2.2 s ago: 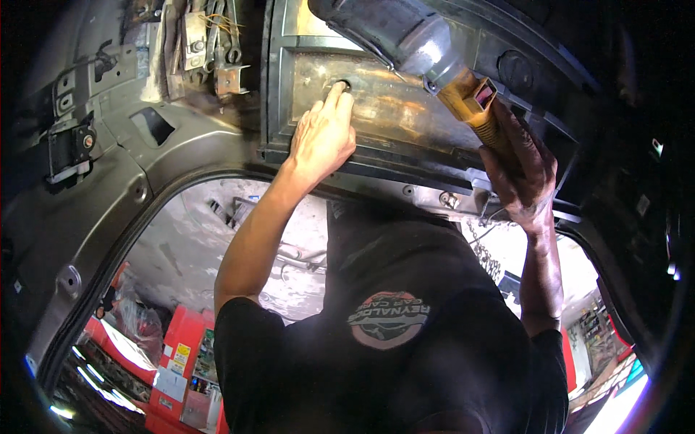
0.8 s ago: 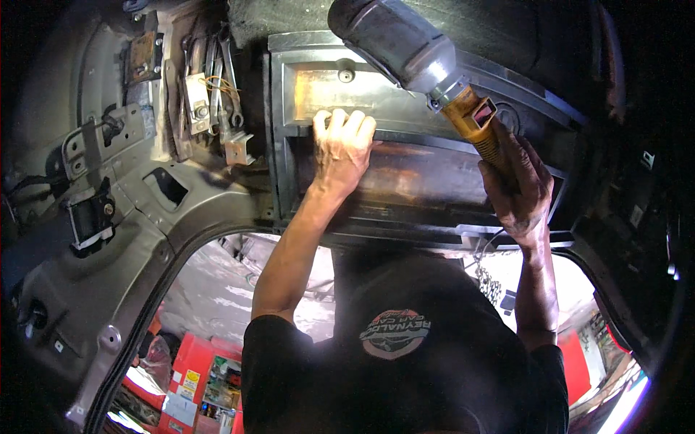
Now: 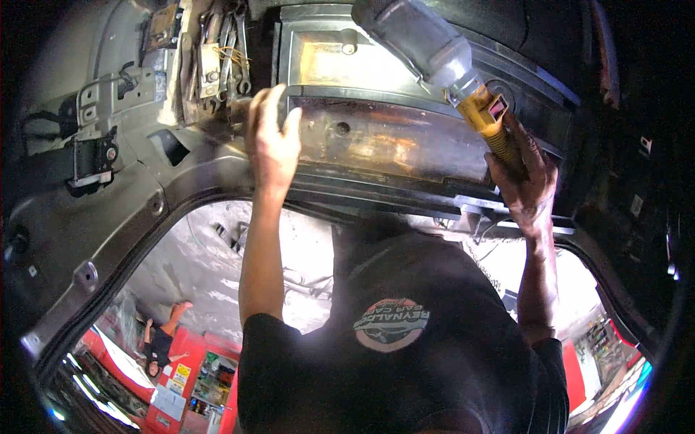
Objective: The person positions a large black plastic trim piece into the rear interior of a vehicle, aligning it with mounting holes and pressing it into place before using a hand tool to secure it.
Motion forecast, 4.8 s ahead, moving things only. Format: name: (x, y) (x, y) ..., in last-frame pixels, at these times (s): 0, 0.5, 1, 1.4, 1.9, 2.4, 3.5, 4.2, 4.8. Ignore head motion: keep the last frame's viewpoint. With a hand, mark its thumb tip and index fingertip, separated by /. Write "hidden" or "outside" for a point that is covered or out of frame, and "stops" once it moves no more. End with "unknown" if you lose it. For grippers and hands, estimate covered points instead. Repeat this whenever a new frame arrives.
work light with yellow handle: (451, 74) (458, 88) (466, 87) (484, 83) (600, 189) (585, 190) (570, 194) (573, 194) (582, 253)
large black plastic trim tray: (451, 119) (454, 130) (457, 127) (456, 129) (474, 136) (455, 120) (440, 127) (431, 127) (457, 108)
left hand: (295, 110)/(280, 88) (294, 159)/(264, 128) (292, 161)/(263, 130) (289, 158)/(266, 128) (271, 157)/(244, 129) (267, 150)/(238, 126) (252, 165)/(234, 140) (244, 162)/(215, 137) (253, 133)/(224, 124)
right hand: (493, 158)/(507, 116) (489, 181)/(508, 138) (497, 180)/(515, 140) (506, 178)/(522, 142) (575, 228)/(592, 221) (563, 229)/(579, 222) (555, 232)/(567, 225) (557, 230)/(568, 223) (563, 265)/(574, 267)

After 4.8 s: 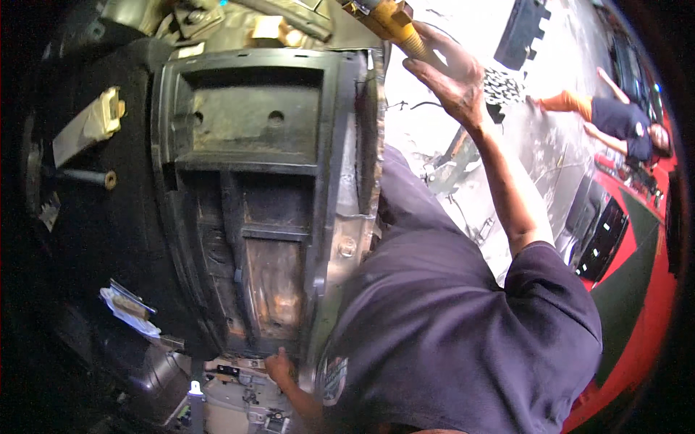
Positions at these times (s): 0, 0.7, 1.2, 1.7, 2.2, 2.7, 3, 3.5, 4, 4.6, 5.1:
work light with yellow handle: (375, 13) (415, 45) (367, 4) (342, 4) (314, 170) (333, 251) (346, 261) (334, 157) (376, 9) (372, 5) (331, 27)
large black plastic trim tray: (250, 206) (243, 201) (251, 214) (246, 219) (242, 214) (231, 208) (245, 210) (250, 224) (254, 216) stops
left hand: (286, 346)/(280, 356) (312, 262)/(296, 251) (308, 269)/(291, 262) (309, 264)/(292, 261) (305, 250)/(287, 258) (299, 243)/(284, 260) (307, 266)/(297, 277) (306, 265)/(289, 277) (304, 263)/(287, 275) (304, 263)/(288, 275) (307, 254)/(289, 267)
right hand: (406, 67)/(411, 27) (453, 114)/(458, 84) (428, 47)/(413, 23) (411, 32)/(391, 11) (401, 148)/(363, 123) (410, 212)/(367, 197) (410, 218)/(375, 207) (418, 149)/(387, 119) (437, 49)/(422, 24) (427, 39)/(415, 17) (407, 51)/(388, 31)

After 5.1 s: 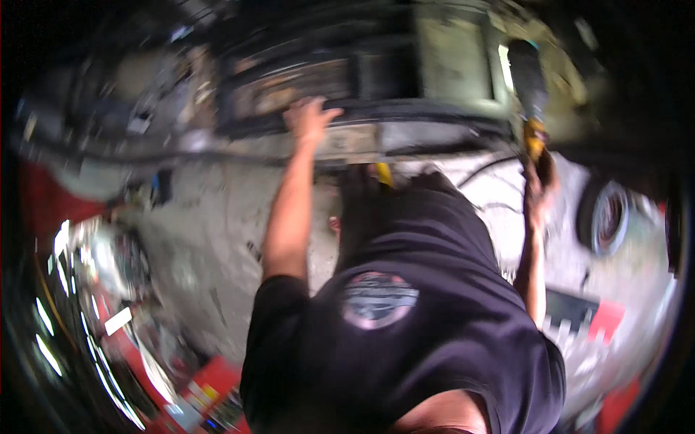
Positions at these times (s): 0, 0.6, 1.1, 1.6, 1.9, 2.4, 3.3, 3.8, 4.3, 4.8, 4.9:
work light with yellow handle: (530, 103) (264, 103) (215, 113) (219, 110) (219, 110) (278, 89) (408, 104) (418, 110) (526, 161) (531, 164) (535, 163)
large black plastic trim tray: (364, 71) (361, 63) (326, 66) (356, 58) (344, 59) (365, 72) stops
left hand: (339, 113)/(322, 100) (348, 104)/(328, 89) (277, 100)/(272, 88) (309, 104)/(308, 92) (293, 105)/(286, 92) (243, 144)/(238, 138) (332, 169)/(333, 155) (348, 154)/(346, 135) (342, 160)/(344, 142) stops
right hand: (528, 158)/(537, 146) (319, 130)/(314, 101) (236, 124)/(235, 106) (235, 116)/(235, 101) (241, 119)/(237, 105) (301, 120)/(312, 99) (423, 164)/(440, 143) (433, 171)/(448, 149) (498, 203)/(517, 202) (501, 201)/(518, 200) (504, 200)/(520, 200)

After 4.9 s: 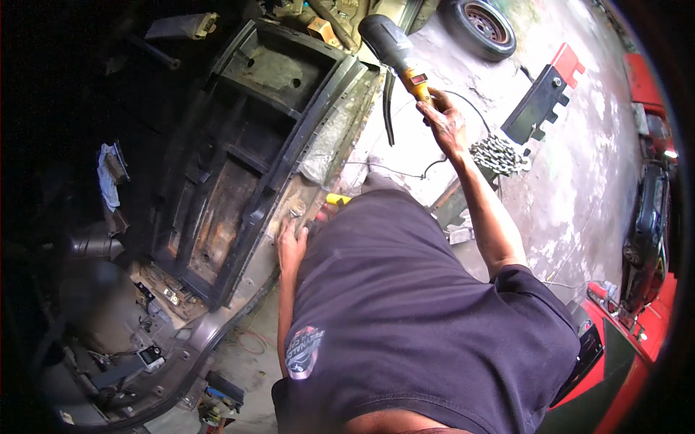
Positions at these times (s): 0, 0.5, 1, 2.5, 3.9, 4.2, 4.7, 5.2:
work light with yellow handle: (401, 60) (390, 54) (350, 43) (213, 194) (156, 145) (138, 158) (157, 157) (157, 157)
curved metal panel with holes: (114, 220) (114, 220) (114, 220) (114, 220) (69, 213) (47, 248) (240, 139) (385, 126)
left hand: (304, 229)/(294, 219) (296, 228)/(291, 222) (287, 212)/(283, 205) (236, 209)/(234, 198) (63, 243)/(63, 242) (45, 305)/(45, 301) (148, 112)/(145, 101) (327, 191)/(326, 178)
right hand: (419, 104)/(425, 91) (409, 102)/(415, 89) (378, 86)/(381, 70) (256, 212)/(240, 192) (186, 162)/(172, 162) (160, 174)/(135, 165) (297, 136)/(289, 119) (400, 145)/(409, 136)

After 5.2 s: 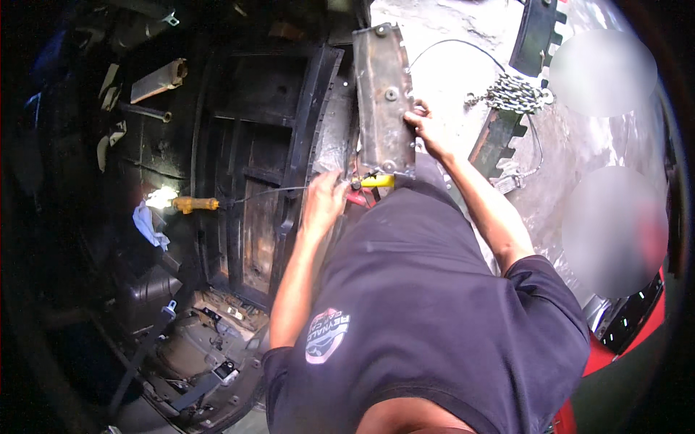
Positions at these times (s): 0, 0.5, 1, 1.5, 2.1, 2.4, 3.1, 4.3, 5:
large black plastic trim tray: (261, 174) (261, 174) (261, 174) (248, 169) (240, 174) (239, 175) (250, 172) (265, 177) (265, 177)
curved metal panel with holes: (384, 100) (352, 113) (349, 106) (350, 102) (351, 100) (349, 103) (349, 100) (341, 105) (341, 120)
left hand: (344, 184)/(339, 172) (342, 203)/(337, 194) (336, 193)/(329, 185) (304, 169)/(283, 156) (299, 172)/(279, 164) (299, 174)/(281, 162) (302, 172)/(285, 158) (350, 175)/(334, 166) (346, 189)/(332, 179)
right hand: (405, 115)/(414, 102) (369, 129)/(372, 118) (353, 131)/(356, 119) (351, 135)/(356, 124) (344, 138)/(349, 127) (345, 136)/(349, 127) (355, 115)/(363, 124) (371, 55)/(380, 57) (370, 55)/(373, 57)

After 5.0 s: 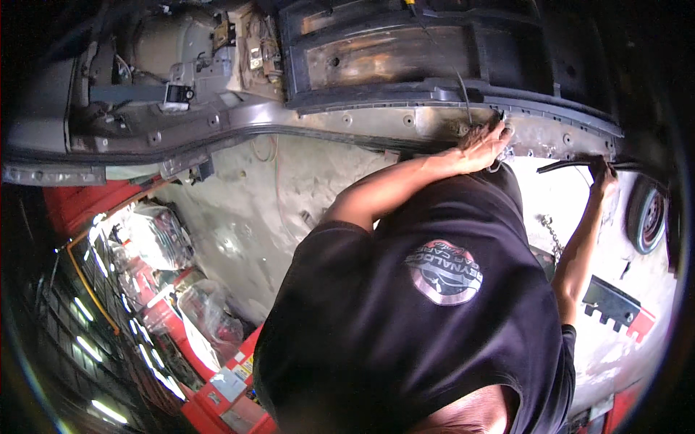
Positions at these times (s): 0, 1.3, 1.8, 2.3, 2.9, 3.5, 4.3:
work light with yellow handle: (409, 3) (409, 3) (409, 3) (409, 3) (409, 3) (409, 3) outside
curved metal panel with holes: (563, 138) (551, 128) (558, 130) (558, 131) (560, 136) (580, 152) (580, 152)
left hand: (502, 147)/(509, 129) (502, 151)/(508, 127) (503, 152)/(510, 128) (503, 154)/(512, 131) (507, 157)/(515, 132) (493, 135)/(492, 132) (404, 137)/(407, 140)
right hand: (603, 155)/(600, 157) (605, 154)/(603, 158) (609, 165)/(607, 170) (609, 167)/(607, 171) (610, 169)/(607, 173) (516, 54)/(520, 36) outside

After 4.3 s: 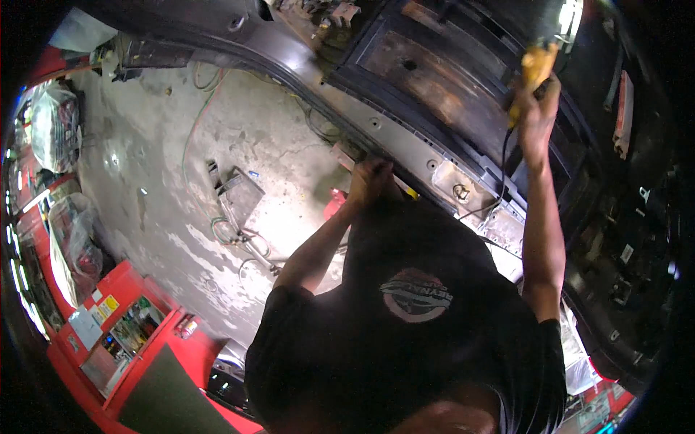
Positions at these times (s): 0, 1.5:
work light with yellow handle: (548, 49) (405, 61)
left hand: (391, 168)/(388, 171) (340, 111)/(331, 100)
right hand: (521, 81)/(531, 71) (460, 135)/(443, 93)

